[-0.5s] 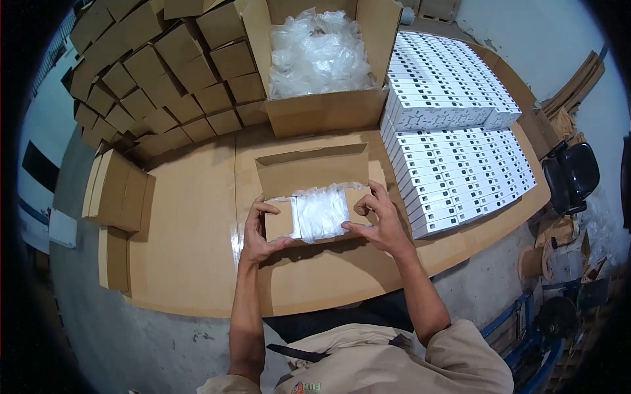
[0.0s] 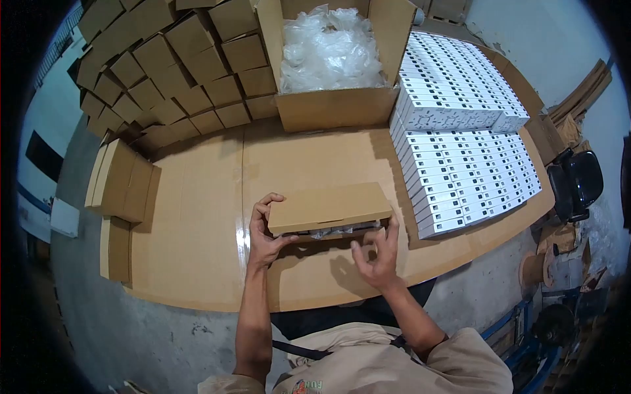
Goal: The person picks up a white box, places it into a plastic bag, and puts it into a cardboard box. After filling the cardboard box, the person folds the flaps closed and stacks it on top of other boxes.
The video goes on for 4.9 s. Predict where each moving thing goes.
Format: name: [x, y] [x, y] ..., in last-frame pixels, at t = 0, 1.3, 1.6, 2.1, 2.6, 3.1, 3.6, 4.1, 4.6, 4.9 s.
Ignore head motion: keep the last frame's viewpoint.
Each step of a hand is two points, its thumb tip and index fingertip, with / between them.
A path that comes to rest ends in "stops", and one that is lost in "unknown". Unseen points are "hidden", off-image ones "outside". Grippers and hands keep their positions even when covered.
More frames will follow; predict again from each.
filled brown cardboard box: [328, 215] [331, 208] [327, 210] [329, 210] [328, 210] [327, 211] [328, 211] [328, 207] [208, 183] [103, 207]
left hand: [301, 238]/[277, 214] [289, 240]/[280, 231] [309, 243]/[294, 235] [323, 241]/[315, 234] [322, 240]/[315, 233] [306, 237]/[300, 228] [305, 243]/[297, 233] [304, 243]/[285, 212] [206, 229]/[168, 211] [114, 246]/[87, 245]
right hand: [351, 244]/[360, 225] [377, 226]/[382, 223] [352, 241]/[348, 235] [343, 241]/[341, 237] [341, 237]/[342, 231] [356, 231]/[355, 226] [367, 229]/[366, 225] [388, 233]/[412, 191] [384, 230]/[397, 195] [381, 229]/[394, 197]

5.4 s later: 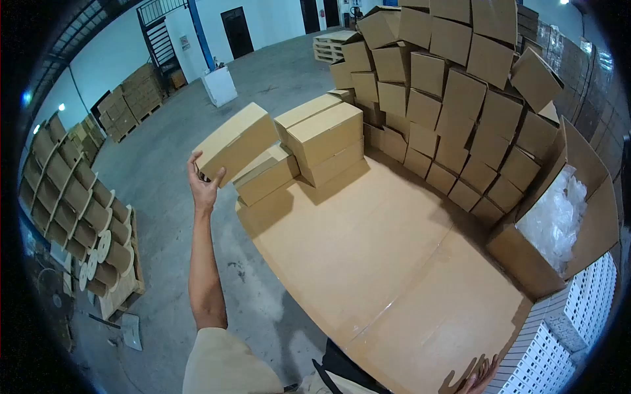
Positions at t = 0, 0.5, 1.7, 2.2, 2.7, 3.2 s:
filled brown cardboard box: [237, 144] [251, 153] [256, 155] stops
left hand: [224, 169]/[202, 152] [238, 174]/[221, 155] [235, 160]/[212, 142] [363, 130]/[364, 119] [568, 106]/[568, 73] [558, 86]/[545, 51]

